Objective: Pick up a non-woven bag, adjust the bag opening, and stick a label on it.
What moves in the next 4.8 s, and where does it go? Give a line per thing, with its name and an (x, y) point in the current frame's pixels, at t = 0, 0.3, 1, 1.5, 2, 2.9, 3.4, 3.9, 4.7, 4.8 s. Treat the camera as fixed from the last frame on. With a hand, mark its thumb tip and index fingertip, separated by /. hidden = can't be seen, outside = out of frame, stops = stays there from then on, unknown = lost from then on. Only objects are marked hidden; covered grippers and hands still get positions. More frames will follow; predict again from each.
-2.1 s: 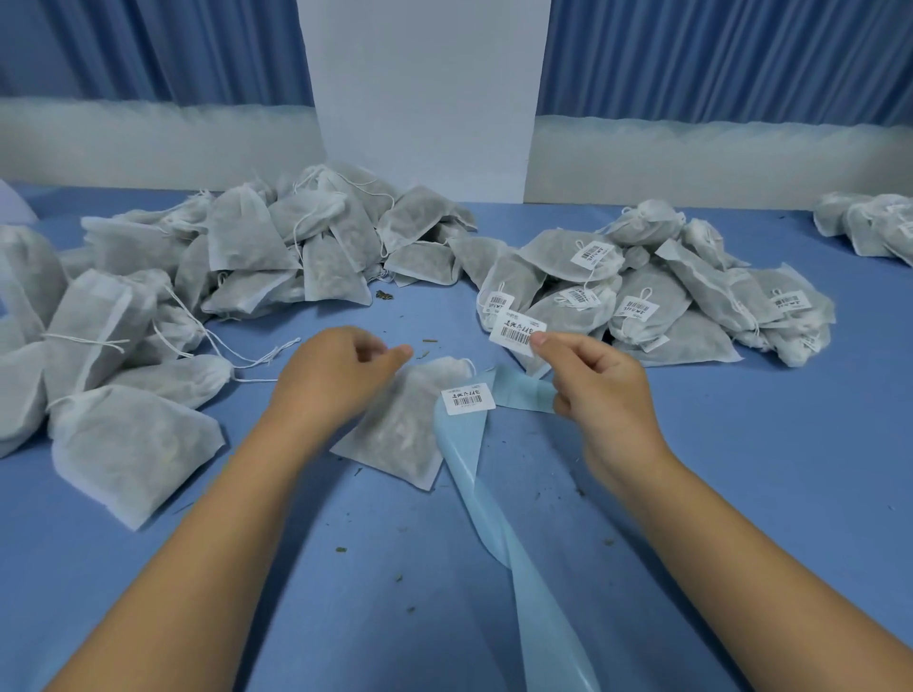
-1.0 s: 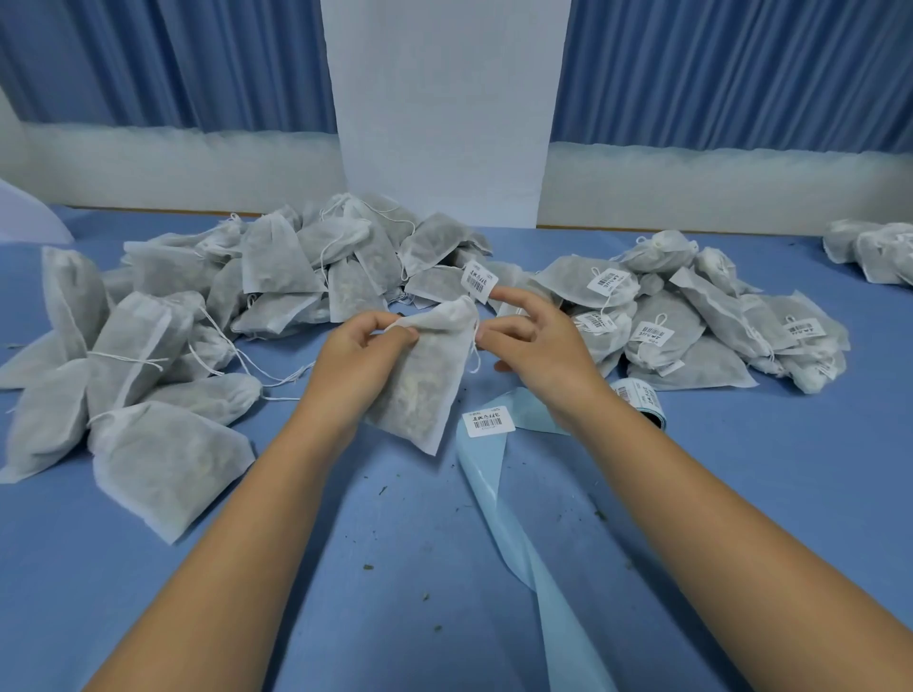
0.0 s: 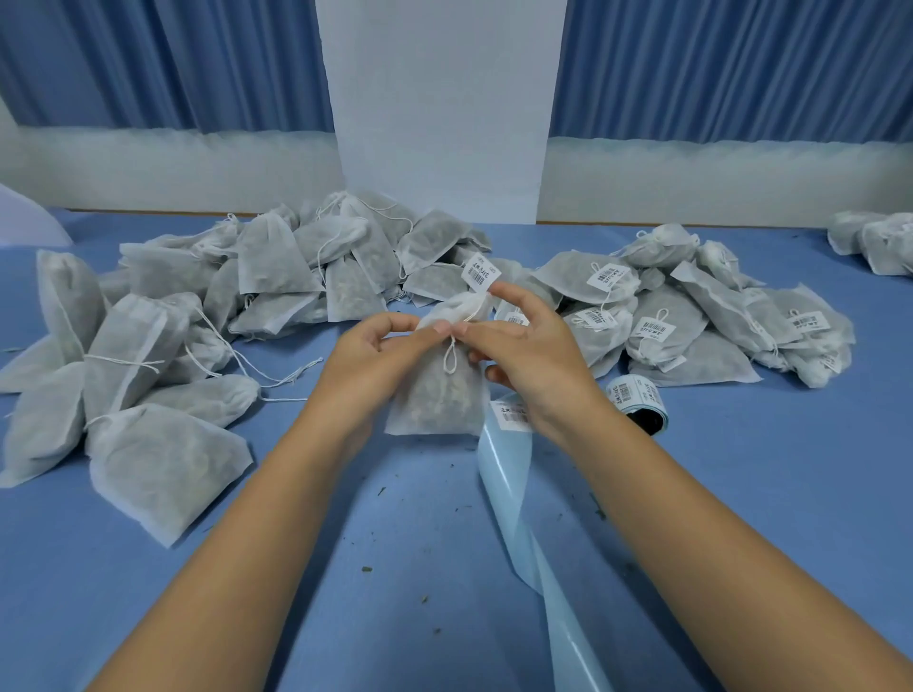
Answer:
white non-woven drawstring bag: (442, 374) (449, 374) (465, 370) (460, 364) (448, 350) (493, 285) stops
white non-woven drawstring bag: (351, 288) (351, 288) (351, 288) (351, 288) (351, 288) (354, 290) (369, 316) (384, 344) (415, 376) (401, 400)
white barcode label: (481, 273) (489, 266) (471, 330) (451, 332) (431, 318) (497, 276) stops
left hand: (454, 327)/(436, 329) (447, 354)/(436, 333) (465, 356)/(447, 323) (431, 323)/(441, 326) (411, 313)/(421, 312) (339, 310)/(335, 338) (348, 312)/(356, 332) (317, 308)/(326, 312) (441, 351)/(449, 372) (435, 348)/(451, 370)
right hand: (449, 322)/(480, 283) (468, 311)/(491, 279) (473, 325)/(476, 338) (457, 327)/(492, 301) (453, 322)/(472, 301) (483, 311)/(477, 312) (490, 321)/(479, 323) (447, 337)/(437, 306) (467, 336)/(465, 339) (474, 329)/(472, 332)

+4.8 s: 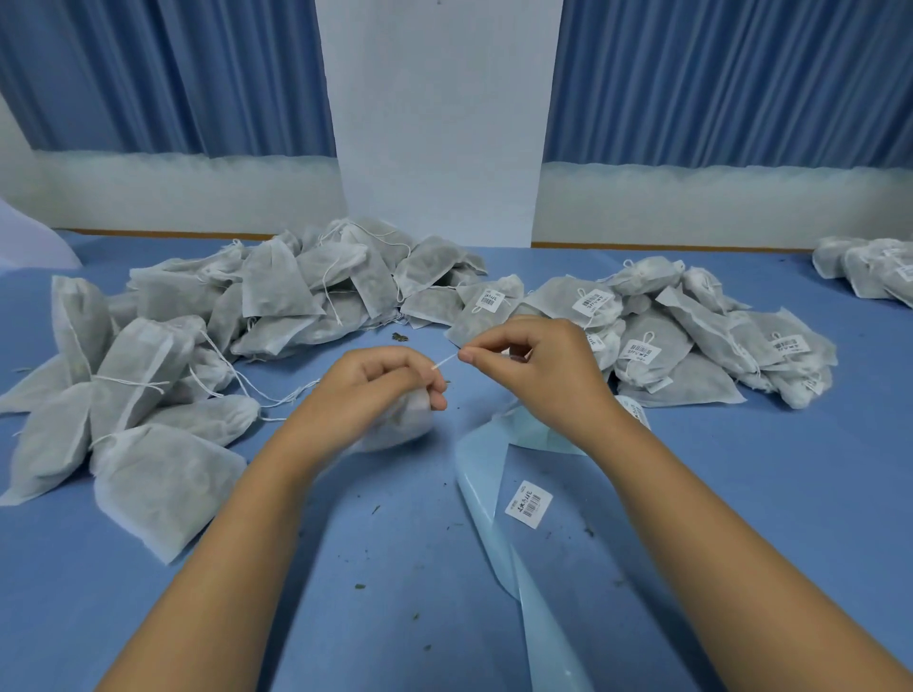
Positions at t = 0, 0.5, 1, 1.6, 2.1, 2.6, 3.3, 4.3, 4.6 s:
white non-woven drawstring bag: (395, 421) (389, 454) (410, 457) stops
left hand: (429, 371)/(443, 392) (438, 369)/(459, 377) (450, 364)/(468, 394) (460, 375)/(465, 396) (454, 370)/(462, 390) (454, 380)/(461, 397) (457, 393)/(458, 401) (454, 364)/(472, 380) (462, 369)/(465, 380)
right hand: (466, 353)/(463, 356) (462, 357)/(453, 363) (470, 377)/(466, 372) (467, 385)/(455, 378) (471, 385)/(473, 390) (456, 393)/(458, 364) (456, 401)/(458, 401) (471, 384)/(463, 378) (459, 380)/(463, 378)

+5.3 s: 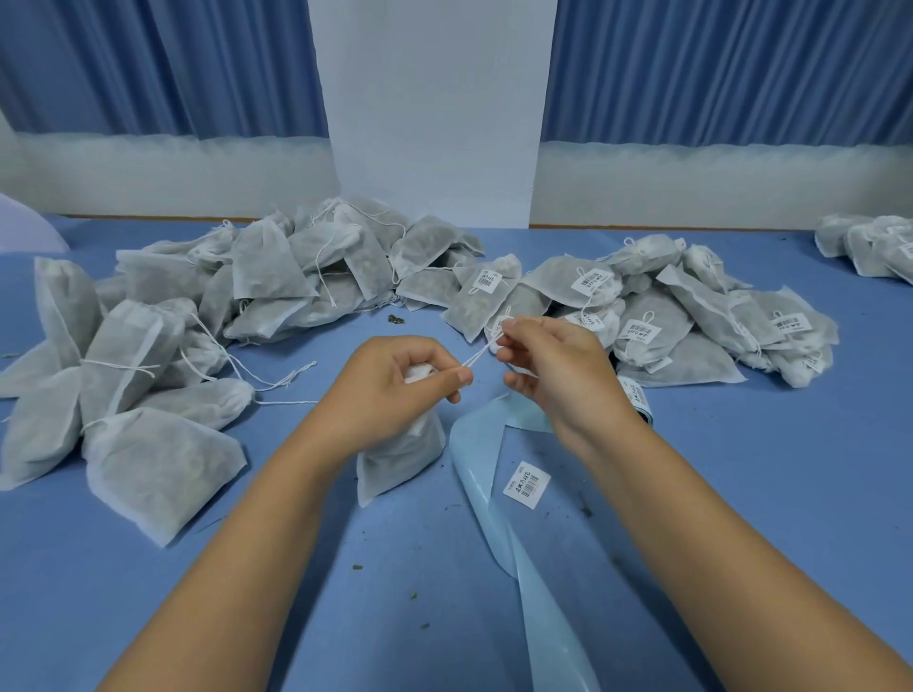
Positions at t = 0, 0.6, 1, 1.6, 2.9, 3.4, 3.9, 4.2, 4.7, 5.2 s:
white non-woven drawstring bag: (401, 442) (423, 396) (402, 417) (409, 374) (426, 377) (430, 374) (431, 376) (440, 385) (458, 387) (442, 375)
white barcode label: (526, 484) (526, 484) (526, 484) (526, 484) (525, 480) (547, 421) (475, 329) (457, 277) (501, 273) (449, 324)
left hand: (468, 370)/(463, 386) (426, 362)/(433, 336) (441, 374)/(425, 382) (401, 289)/(378, 334) (433, 337)/(432, 353) (431, 334)/(432, 349) (442, 332)/(437, 340) (463, 348)/(447, 352) (468, 379)/(466, 361) (450, 351)/(438, 356)
right hand: (503, 323)/(499, 336) (522, 294)/(510, 299) (508, 299)/(505, 304) (424, 369)/(425, 375) (517, 498)/(548, 476) (532, 441)/(537, 409) (485, 325)/(487, 322) (454, 321)/(470, 269) (481, 317)/(509, 270) (467, 321)/(462, 320)

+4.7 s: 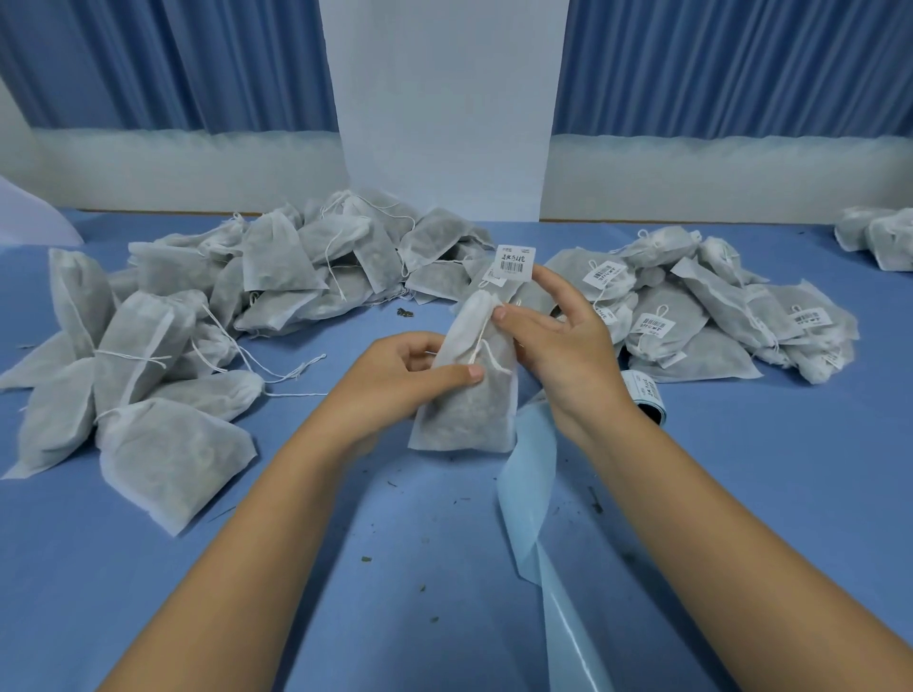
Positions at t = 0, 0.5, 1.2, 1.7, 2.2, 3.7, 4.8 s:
white non-woven drawstring bag: (468, 380) (451, 368) (462, 363) (461, 360) (458, 358) (498, 324) (504, 307)
white non-woven drawstring bag: (335, 237) (335, 237) (335, 237) (335, 237) (335, 237) (335, 237) (313, 232)
white barcode label: (512, 264) (460, 315) (468, 325) (466, 323) (460, 320) hidden hidden
left hand: (478, 372)/(476, 354) (460, 343)/(447, 349) (443, 319)/(459, 339) (442, 309)/(456, 337) (438, 302)/(456, 327) (378, 337)/(388, 342) (334, 340)/(342, 334)
right hand: (491, 309)/(520, 261) (477, 313)/(472, 312) (472, 324)/(480, 319) (475, 316)/(467, 324) (472, 339)/(454, 317) (493, 313)/(513, 318) (344, 283)/(363, 305)

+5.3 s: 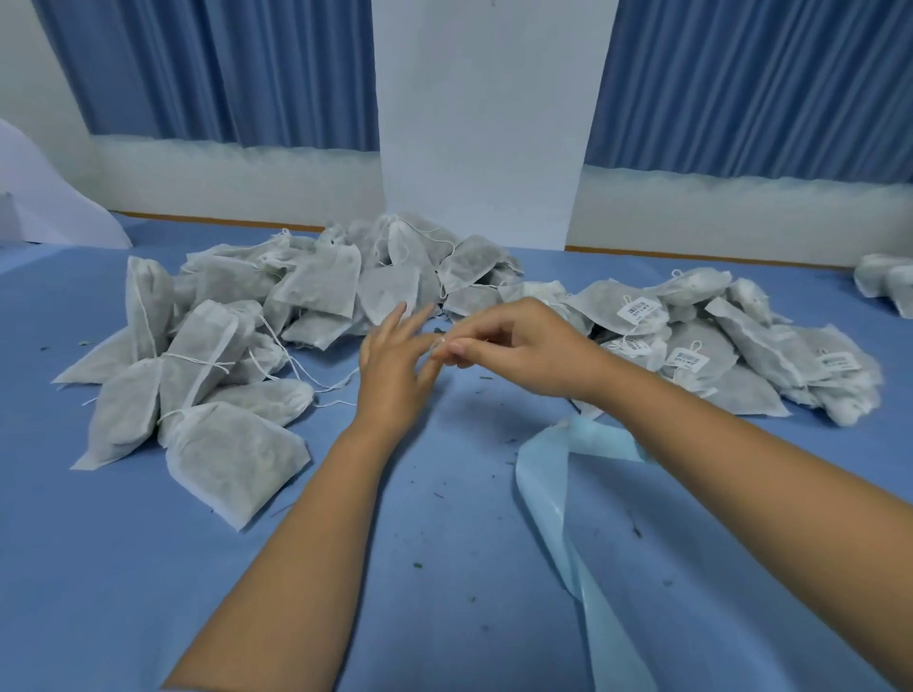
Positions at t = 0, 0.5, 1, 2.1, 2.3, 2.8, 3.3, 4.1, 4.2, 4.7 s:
white non-woven drawstring bag: (388, 293) (468, 380) (494, 411) (506, 439) stops
left hand: (439, 348)/(449, 334) (464, 335)/(477, 362) (492, 354)/(490, 382) (518, 379)/(528, 397) (505, 369)/(519, 385) (509, 375)/(515, 382) (505, 392)/(511, 401) (509, 381)/(518, 398) (510, 383)/(523, 399) (507, 379)/(519, 393)
right hand: (456, 343)/(442, 353) (562, 286)/(543, 274) (502, 367)/(496, 374) (524, 364)/(518, 349) (519, 368)/(523, 359) (515, 386)/(521, 389) (515, 392)/(501, 372) (525, 388)/(520, 388) (526, 385)/(523, 383) (519, 380)/(530, 370)

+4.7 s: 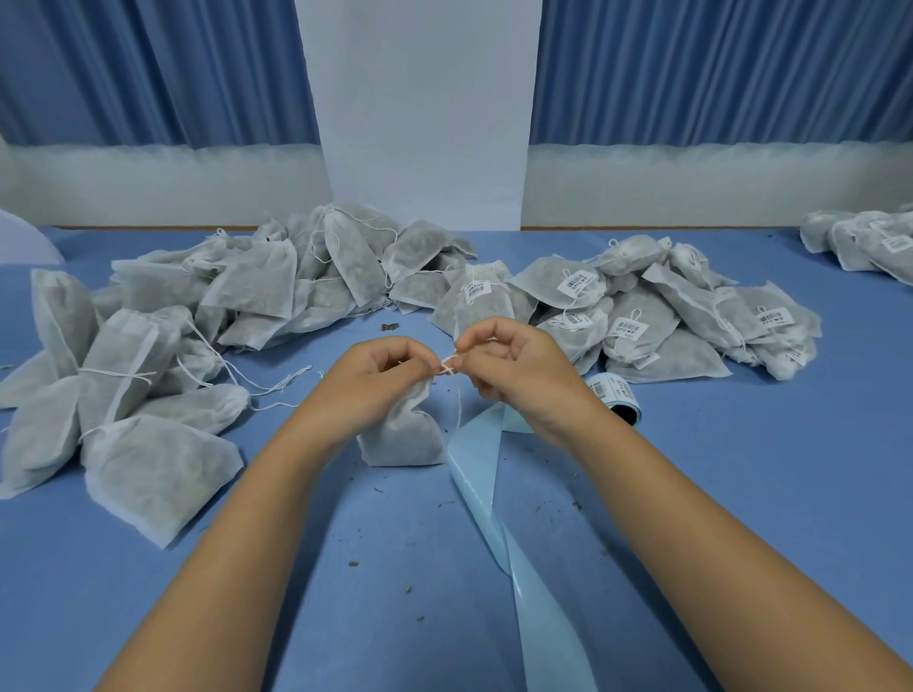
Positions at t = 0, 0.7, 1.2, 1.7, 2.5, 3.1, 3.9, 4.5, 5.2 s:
white non-woven drawstring bag: (401, 429) (401, 427) (404, 433) (403, 431) (389, 361) (413, 368) (414, 446) (413, 458) (413, 456)
left hand: (435, 363)/(445, 376) (428, 356)/(447, 357) (452, 375)/(451, 383) (451, 366)/(451, 381) (392, 300)/(385, 324) (415, 335)/(419, 336) (444, 406)/(446, 415) (446, 418)/(432, 432) (440, 412)/(440, 426)
right hand: (444, 363)/(452, 352) (436, 372)/(437, 365) (453, 349)/(452, 350) (479, 332)/(478, 338) (409, 365)/(412, 365) (447, 350)/(439, 343) (496, 411)/(482, 402) (493, 398)/(487, 399) (519, 335)/(513, 345)

